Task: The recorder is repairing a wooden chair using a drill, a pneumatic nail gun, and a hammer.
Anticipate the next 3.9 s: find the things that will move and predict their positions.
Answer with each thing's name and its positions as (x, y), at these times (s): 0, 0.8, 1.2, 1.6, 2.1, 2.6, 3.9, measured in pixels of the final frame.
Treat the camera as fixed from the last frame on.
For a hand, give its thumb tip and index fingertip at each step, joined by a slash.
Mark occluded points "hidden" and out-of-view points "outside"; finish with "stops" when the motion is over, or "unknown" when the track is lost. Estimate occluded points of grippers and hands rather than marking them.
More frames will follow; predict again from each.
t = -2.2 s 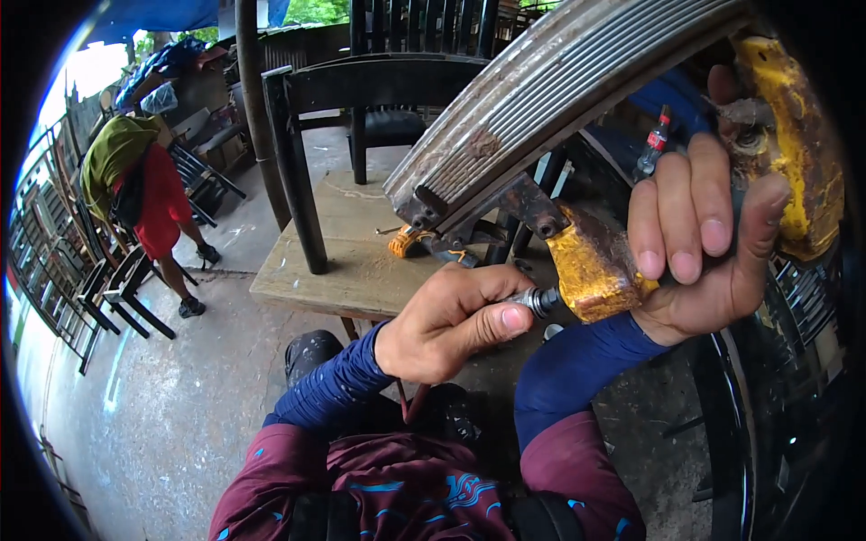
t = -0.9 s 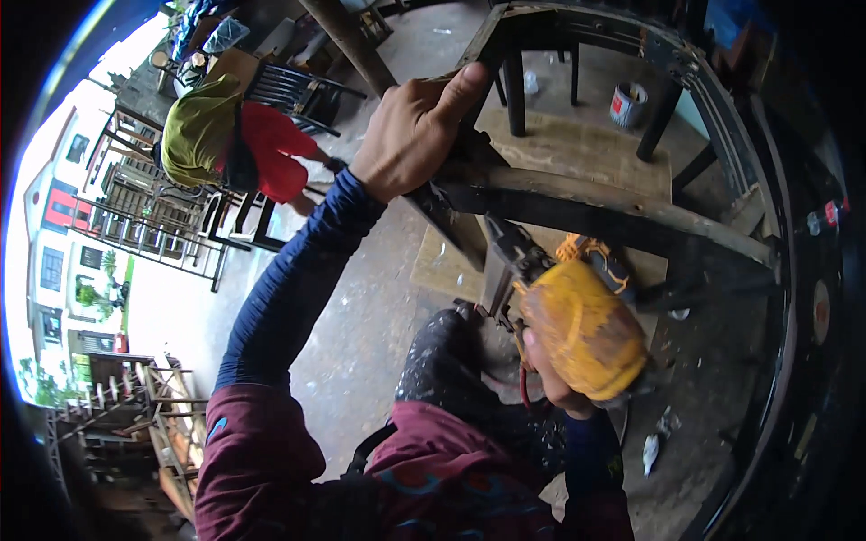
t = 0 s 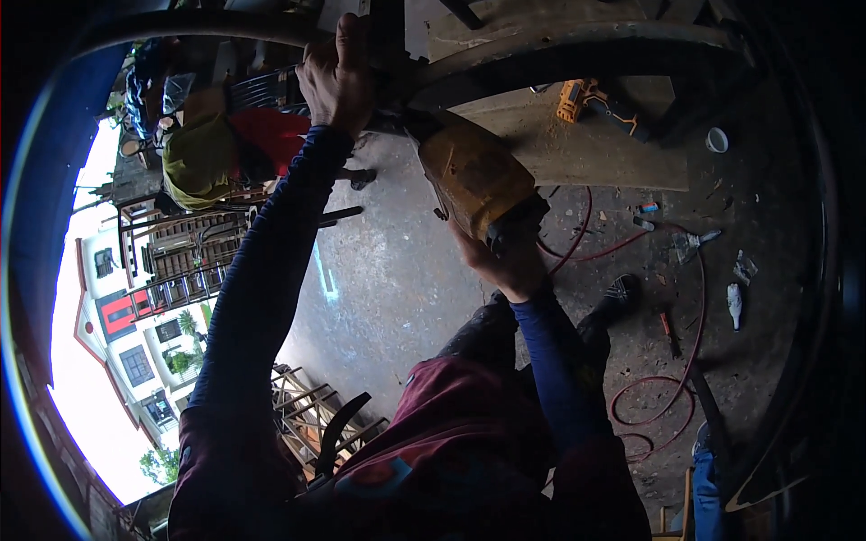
yellow pneumatic nail gun: (471, 176) (459, 178) (457, 177) (488, 186) (470, 181) (472, 180) (590, 349)
black wooden chair without seat: (541, 57) (536, 53) (549, 49) (555, 43) (543, 46) (542, 54) outside
left hand: (351, 22)/(366, 22) (332, 30)/(352, 21) (346, 34)/(356, 21) (353, 20)/(360, 24) (341, 48)/(337, 15) (326, 38)/(335, 13) (328, 59)/(326, 42)
right hand: (464, 216)/(473, 187) (442, 229)/(465, 184) (429, 230)/(465, 178) (453, 221)/(476, 188) (441, 224)/(456, 188) (447, 234)/(457, 196) (616, 354)/(619, 327)

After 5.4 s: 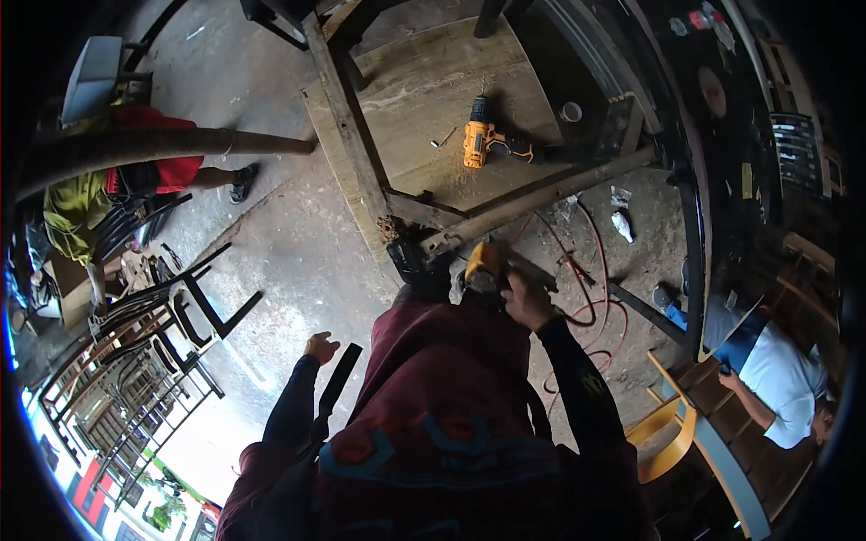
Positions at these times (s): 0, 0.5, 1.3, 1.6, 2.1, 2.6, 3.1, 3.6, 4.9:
yellow pneumatic nail gun: (490, 268) (453, 193) (452, 146) stops
black wooden chair without seat: (474, 149) (474, 149) (474, 149) (474, 149) (361, 58) (362, 56) (373, 67) (355, 64) (373, 53)
left hand: (341, 340)/(333, 328) (279, 276)/(279, 250) (289, 214)/(306, 198) (364, 204)/(440, 184) (377, 198)/(442, 185) (397, 219)/(450, 212) (404, 228)/(453, 216) (404, 237)/(456, 221) (408, 225)/(462, 210)
right hand: (507, 296)/(506, 276) (447, 227)/(450, 202) (440, 169)/(438, 147) (407, 264)/(457, 262) (390, 194)/(441, 253) (395, 218)/(444, 265) (403, 219)/(447, 269) (395, 209)/(451, 267) (411, 203)/(457, 216)

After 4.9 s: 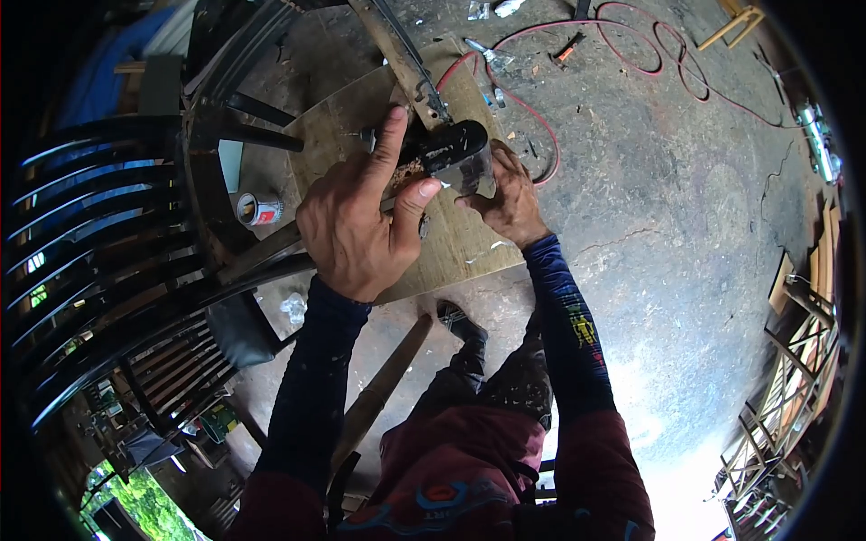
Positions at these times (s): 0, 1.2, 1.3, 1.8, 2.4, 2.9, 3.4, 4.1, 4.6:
yellow pneumatic nail gun: (372, 139) (377, 311) (375, 317) (378, 347) (460, 276) (456, 278) (456, 273) (445, 270) (445, 267)
black wooden chair without seat: (244, 223) (219, 228) (221, 223) (201, 197) (215, 191) stops
left hand: (433, 182)/(402, 111) (442, 169)/(409, 101) (441, 170)/(408, 102) (422, 8)/outside (421, 20)/(398, 25) (433, 28)/(400, 22) (429, 23)/(399, 21) (427, 22)/(403, 23) (421, 24)/(404, 28)
right hand: (459, 201)/(473, 147) (391, 286)/(368, 272) (380, 289)/(357, 276) (385, 348)/(373, 309) (423, 297)/(429, 266) (422, 297)/(427, 272) (423, 296)/(432, 262) (417, 285)/(425, 262) (419, 283)/(424, 265)

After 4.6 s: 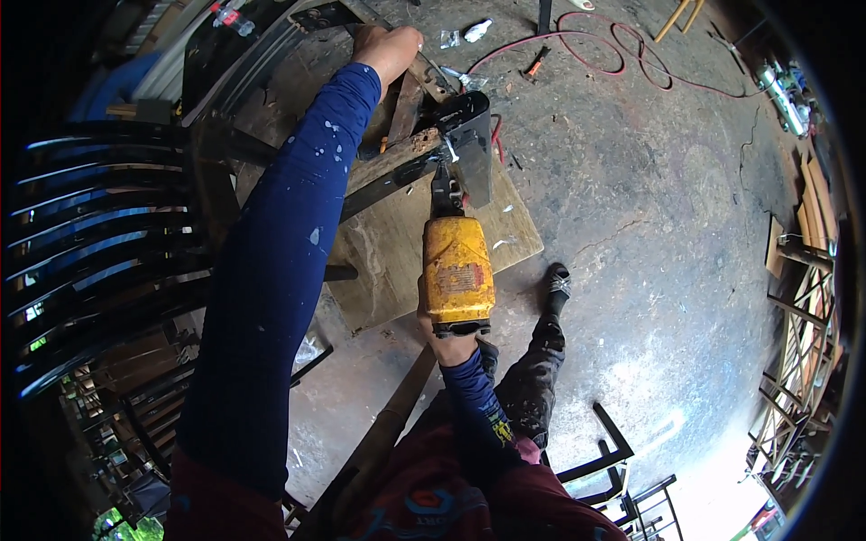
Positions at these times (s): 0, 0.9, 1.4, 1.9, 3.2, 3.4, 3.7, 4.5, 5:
yellow pneumatic nail gun: (456, 257) (447, 261) (490, 286) (484, 293) (383, 238) stops
orange cordless drill: (389, 142) (389, 142) (389, 142) (389, 142) (389, 142) (389, 142) (398, 159) (446, 122) (399, 154)
black wooden chair without seat: (223, 203) (224, 203) (242, 203) (248, 222) (272, 239) (272, 239) (272, 239) (272, 239) (287, 163)
left hand: (412, 40)/(397, 45) (413, 39)/(397, 43) (430, 42)/(399, 39) (423, 30)/(359, 51) (441, 343)/(436, 331) (478, 307)/(473, 300) (592, 288)/(587, 288) (492, 141)/(454, 204) (490, 167)/(469, 196)
right hand: (431, 281)/(434, 263) (428, 273)/(438, 244) (463, 317)/(487, 283) (492, 309)/(473, 295) (532, 265)/(522, 263) (503, 149)/(488, 146) (405, 155)/(383, 159) (445, 113)/(422, 119) (409, 145)/(382, 156)

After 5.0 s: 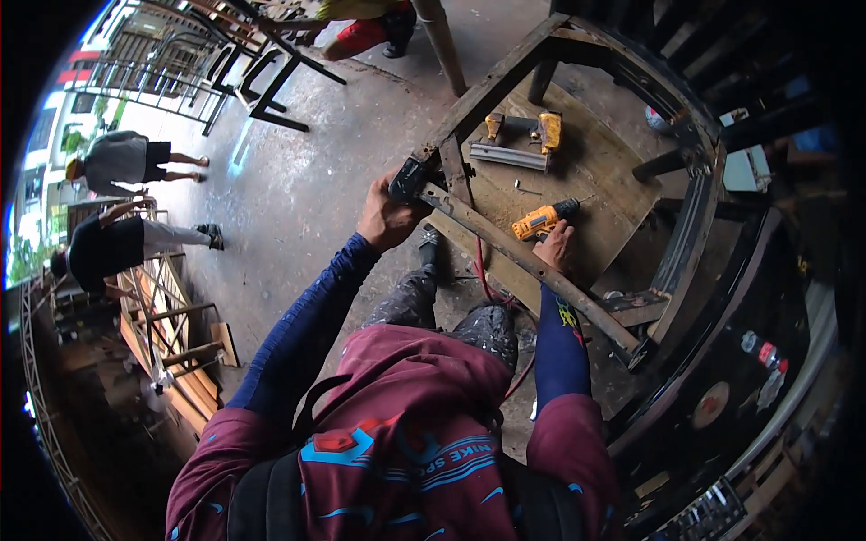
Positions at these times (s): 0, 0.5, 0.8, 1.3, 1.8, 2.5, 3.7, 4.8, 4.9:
orange cordless drill: (544, 220) (530, 239) stops
claw hammer with orange handle: hidden hidden hidden hidden hidden hidden (474, 388) (408, 86) (414, 89)
black wooden chair without seat: (609, 149) (619, 129) (641, 114) (637, 119) (633, 124) (507, 178) (507, 178) (668, 161) (671, 156)
left hand: (427, 206)/(431, 175) (437, 205)/(441, 164) (453, 199)/(450, 158) (453, 215)/(453, 157) (450, 218)/(453, 159) (374, 287)/(368, 282) (431, 301)/(435, 283) (523, 226)/(519, 215) (527, 220)/(525, 213)
right hand: (543, 236)/(563, 217) (472, 305)/(458, 276) (532, 105)/(516, 79) (471, 156)/(441, 148) (550, 125)/(504, 76) (527, 400)/(533, 393) (466, 399)/(471, 394) (423, 59)/(405, 60) (425, 62)/(411, 64)

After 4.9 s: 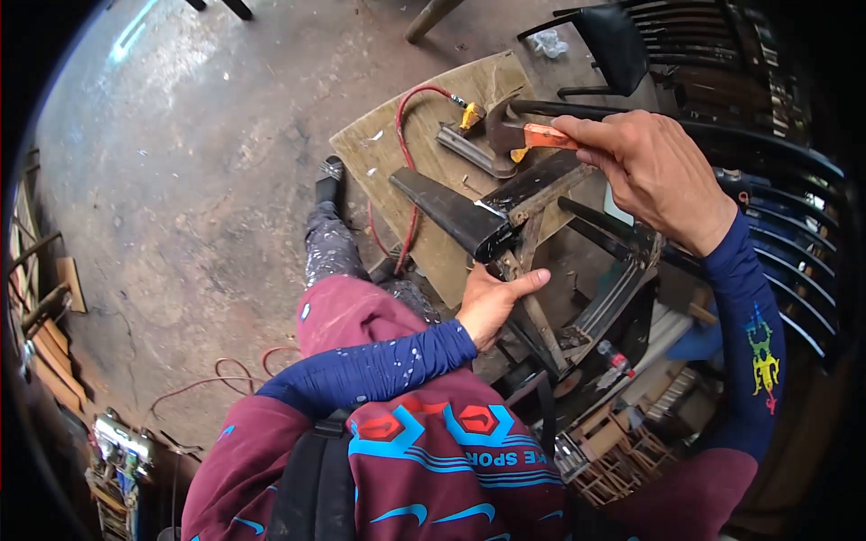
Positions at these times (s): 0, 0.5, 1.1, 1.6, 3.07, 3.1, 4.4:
claw hammer with orange handle: (536, 135) (502, 91) (487, 56) (508, 150) (446, 319) (438, 312) (406, 249)
black wooden chair without seat: (609, 223) (625, 215) (630, 201) (628, 210) (485, 214) (480, 214) (580, 138)
left hand: (540, 283)/(510, 250) (543, 281)/(521, 255) (542, 282)/(515, 251) (544, 282)/(519, 250) (569, 150)/(531, 116) (568, 150)/(533, 123) (612, 164)/(612, 153)
right hand: (594, 154)/(571, 131) (576, 138)/(525, 125) (577, 104)/(505, 77) (576, 139)/(517, 114) (445, 343)/(449, 327) (435, 334)/(439, 318) (415, 219)/(431, 216)

